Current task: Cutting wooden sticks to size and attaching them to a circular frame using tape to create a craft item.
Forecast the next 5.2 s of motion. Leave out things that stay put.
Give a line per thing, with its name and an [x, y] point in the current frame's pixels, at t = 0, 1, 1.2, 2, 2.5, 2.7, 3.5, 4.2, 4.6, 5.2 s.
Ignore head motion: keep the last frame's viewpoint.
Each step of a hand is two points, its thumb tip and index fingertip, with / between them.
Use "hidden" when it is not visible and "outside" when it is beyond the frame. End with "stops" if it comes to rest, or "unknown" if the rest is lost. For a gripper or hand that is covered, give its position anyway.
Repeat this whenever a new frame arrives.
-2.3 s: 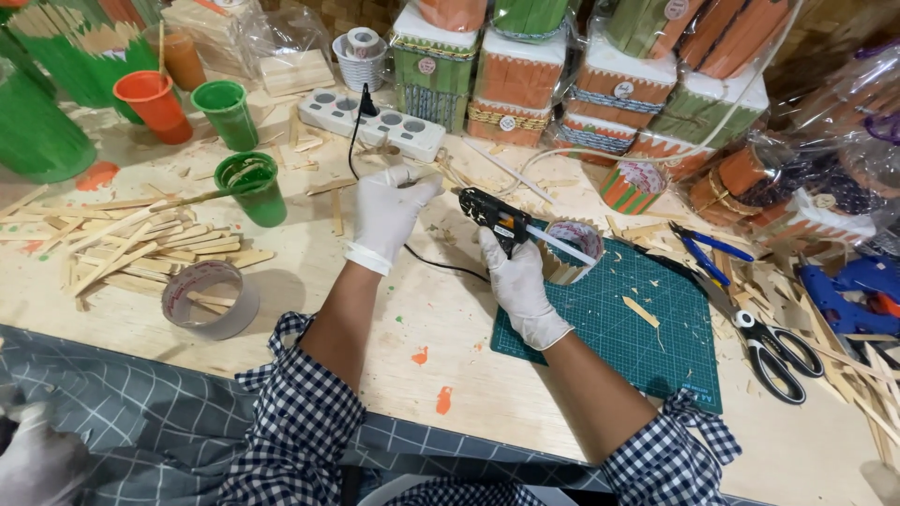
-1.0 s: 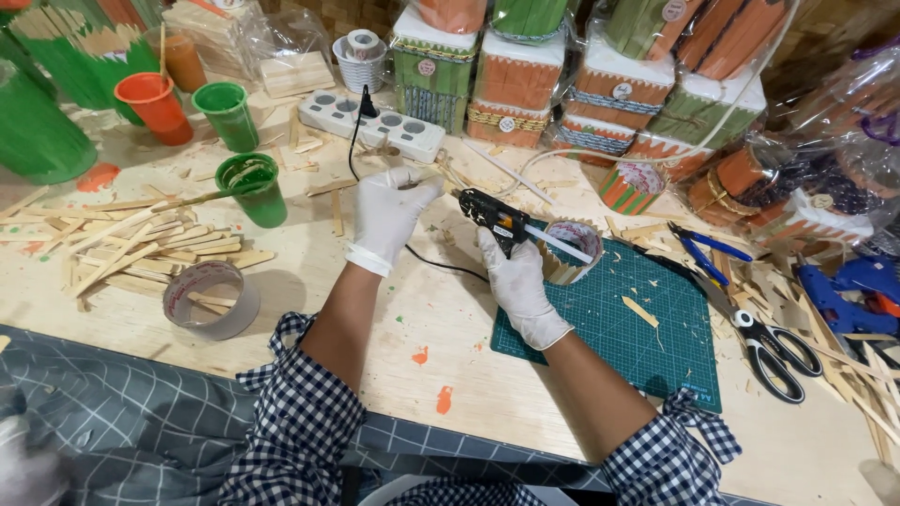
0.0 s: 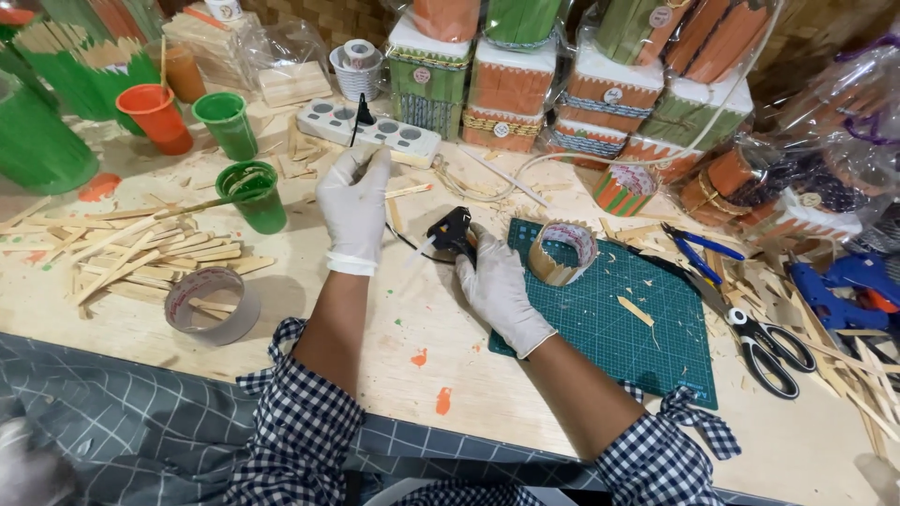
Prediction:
tape-roll ring frame partly covered with plain wooden sticks: [562, 253] [562, 253] [571, 265] [576, 258] [586, 260] [582, 260] [580, 265] [579, 267] [584, 258] [585, 259]
short pointed wooden stick: hidden [631, 255] [656, 243] [616, 260] [603, 263] [600, 265] [587, 264] [585, 265] [587, 257] [588, 277]
left hand: [385, 150]/[385, 147] [556, 251]/[558, 226] [568, 306]/[594, 253] [596, 277]/[582, 259] [604, 282]/[591, 261] [592, 284]/[588, 268] [595, 268]/[593, 270] [601, 271]/[599, 270] [597, 262]/[593, 260] [599, 282]/[588, 269]
right hand: [461, 256]/[471, 224] [634, 273]/[642, 260] [652, 264]/[660, 261] [624, 279]/[637, 271] [617, 281]/[625, 273] [613, 280]/[618, 273] [603, 283]/[603, 274] [598, 285]/[598, 278] [613, 283]/[613, 274] [595, 290]/[600, 284]

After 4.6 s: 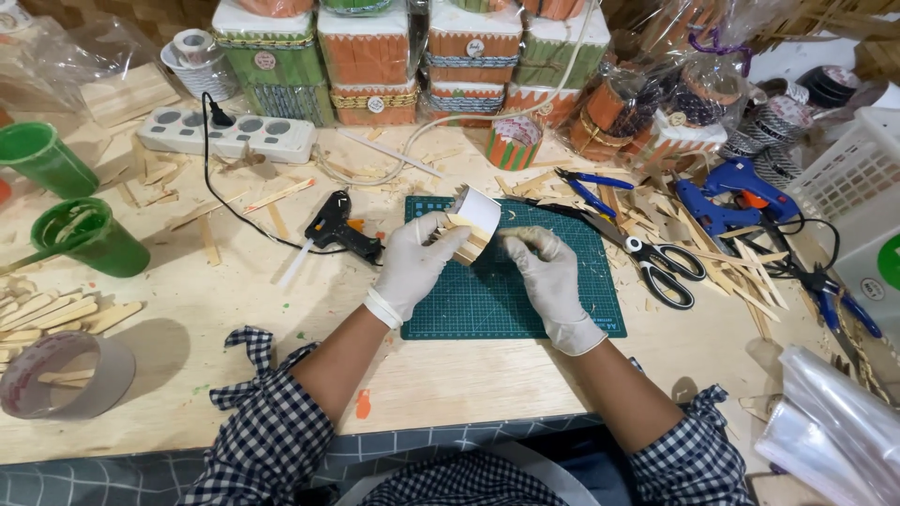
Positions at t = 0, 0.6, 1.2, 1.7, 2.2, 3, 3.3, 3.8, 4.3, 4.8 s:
tape-roll ring frame partly covered with plain wooden sticks: [471, 225] [477, 224] [449, 225] stops
short pointed wooden stick: [465, 225] [478, 244] hidden hidden hidden hidden hidden hidden hidden hidden
short pointed wooden stick: [540, 264] [540, 264] [540, 264] [533, 262] [524, 252] [475, 242] [364, 210] [297, 170] [250, 155] [248, 150]
left hand: [475, 228]/[472, 226] [485, 247]/[471, 236] [465, 249]/[463, 243] [463, 253]/[465, 246] [440, 203]/[430, 170] [274, 189]/[270, 178] [332, 210]/[333, 206] [296, 187]/[291, 175] [247, 177]/[249, 169] [253, 169]/[251, 163]
right hand: [503, 243]/[501, 234] [490, 254]/[494, 247] [596, 184]/[575, 197] [537, 266]/[541, 254] [519, 256]/[528, 249] [482, 256]/[476, 247] [357, 220]/[366, 200] [353, 201]/[351, 181] [323, 262]/[334, 210] [342, 256]/[359, 225]

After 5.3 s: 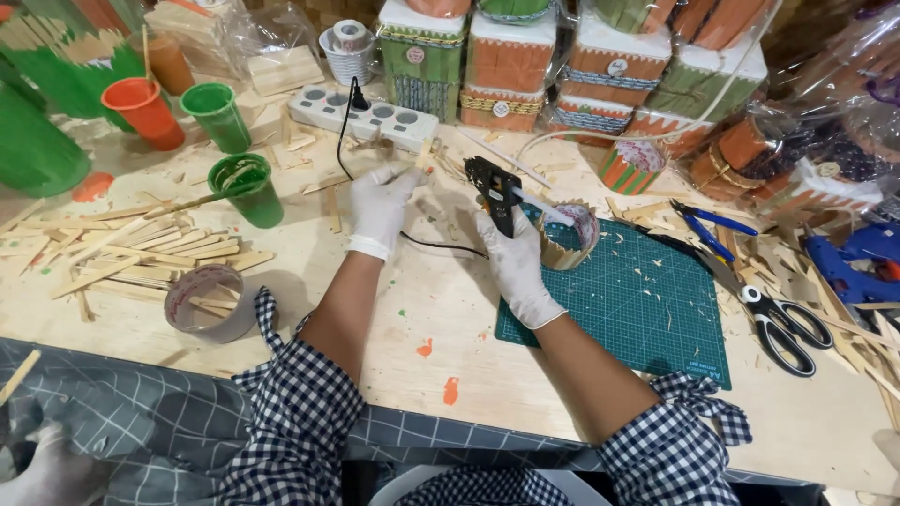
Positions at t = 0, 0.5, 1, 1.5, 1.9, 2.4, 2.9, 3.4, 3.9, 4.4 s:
black hot glue gun: [494, 186] [490, 186] [488, 188] [488, 187] [488, 186] [487, 188] [486, 189] [443, 216] stops
short pointed wooden stick: [425, 155] [442, 174] [441, 176] [442, 176] [442, 176] [439, 178] [437, 179] [401, 129] [470, 160] [533, 195]
left hand: [425, 170]/[419, 168] [437, 187]/[427, 176] [441, 187]/[431, 179] [441, 187]/[430, 177] [439, 189]/[429, 176] [436, 189]/[429, 176] [436, 189]/[428, 175] [391, 146]/[384, 136] [466, 180]/[447, 147] [530, 210]/[510, 180]
right hand: [469, 209]/[482, 198] [484, 204]/[477, 219] [482, 205]/[477, 221] [480, 206]/[475, 221] [480, 204]/[477, 222] [479, 210]/[479, 227] [479, 208]/[480, 225] [450, 236]/[458, 214] [488, 205]/[480, 195] [514, 206]/[516, 202]

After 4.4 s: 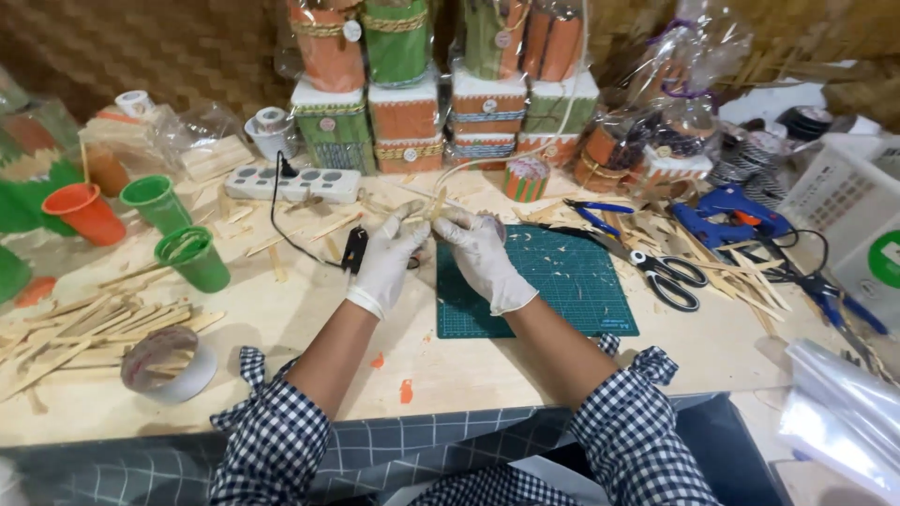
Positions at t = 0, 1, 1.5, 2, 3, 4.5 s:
tape-roll ring frame partly covered with plain wooden sticks: [488, 229] [514, 230] [514, 228] [520, 232] stops
short pointed wooden stick: [437, 208] [560, 222] [532, 233] [527, 238] stops
left hand: [436, 218]/[419, 201] [514, 245]/[505, 228] [524, 252]/[516, 237] [531, 251]/[525, 235] [529, 243]/[525, 236] [531, 243]/[524, 248]
right hand: [424, 218]/[426, 217] [557, 237]/[569, 226] [541, 241]/[546, 235] [539, 243]/[541, 234] [536, 246]/[537, 236] [540, 254]/[561, 249]

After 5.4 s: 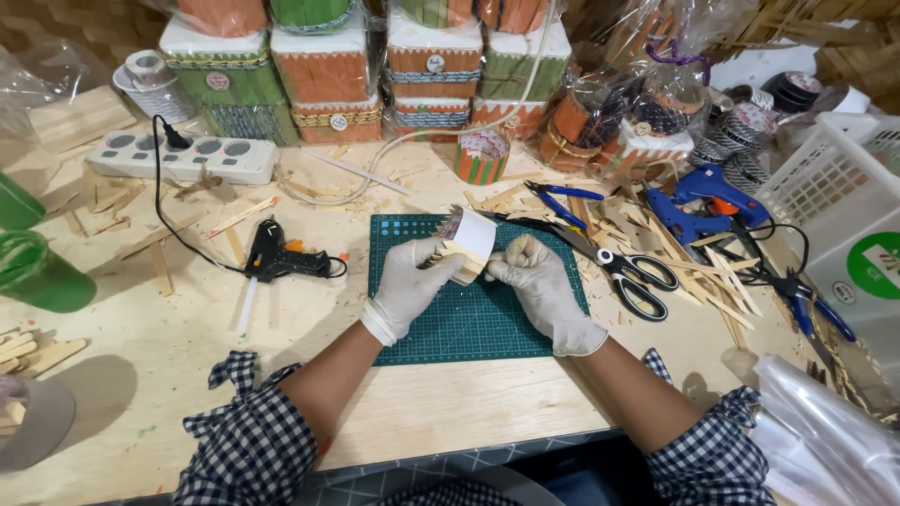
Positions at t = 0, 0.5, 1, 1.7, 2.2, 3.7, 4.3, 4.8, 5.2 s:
tape-roll ring frame partly covered with plain wooden sticks: [465, 245] [471, 245] [467, 247] [460, 258] [453, 262] [470, 279] [465, 283] stops
left hand: [471, 255]/[464, 267] [479, 261]/[468, 271] [469, 267]/[461, 257] [471, 288]/[466, 282] [429, 307]/[435, 220] [464, 326]/[463, 245] [457, 269]/[450, 244] [450, 260]/[448, 256] [450, 263]/[448, 258]
right hand: [481, 269]/[511, 265] [488, 271]/[520, 261] [484, 270]/[511, 257] [516, 233]/[515, 240] [465, 298]/[493, 240] [470, 323]/[480, 250] [459, 325]/[471, 249] [462, 326]/[471, 251] [458, 326]/[470, 257]

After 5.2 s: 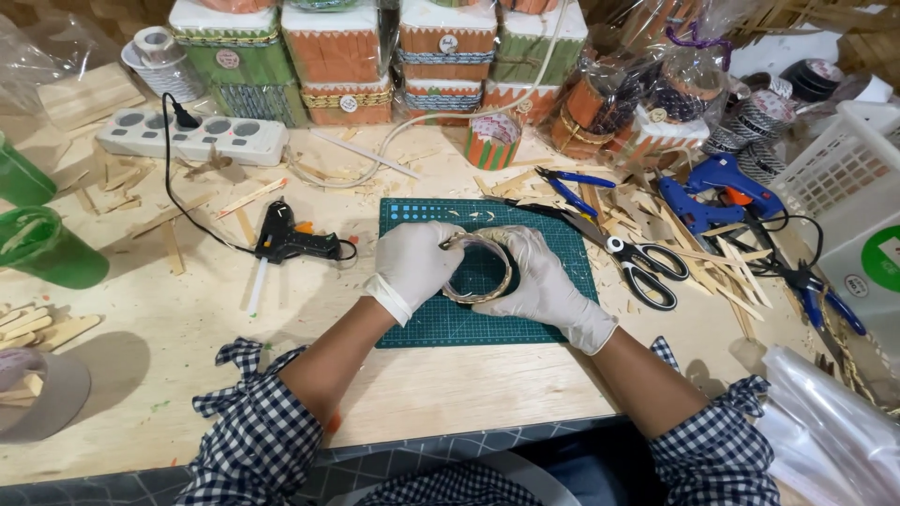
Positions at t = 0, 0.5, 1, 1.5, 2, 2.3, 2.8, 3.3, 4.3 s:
tape-roll ring frame partly covered with plain wooden sticks: [475, 268] [497, 234] [485, 226] [474, 231] stops
left hand: [462, 246]/[459, 242] [494, 259]/[464, 198] [472, 270]/[453, 173] [443, 253]/[433, 174] [453, 248]/[439, 200] [444, 238]/[438, 204] [474, 261]/[475, 210] [464, 245]/[439, 187] [461, 232]/[435, 177]
right hand: [469, 309]/[483, 240] [478, 276]/[519, 214] [478, 275]/[517, 207] [488, 263]/[503, 218] [490, 257]/[501, 224] [496, 251]/[502, 224] [555, 234]/[550, 214] [627, 211]/[630, 196] [710, 253]/[713, 247]

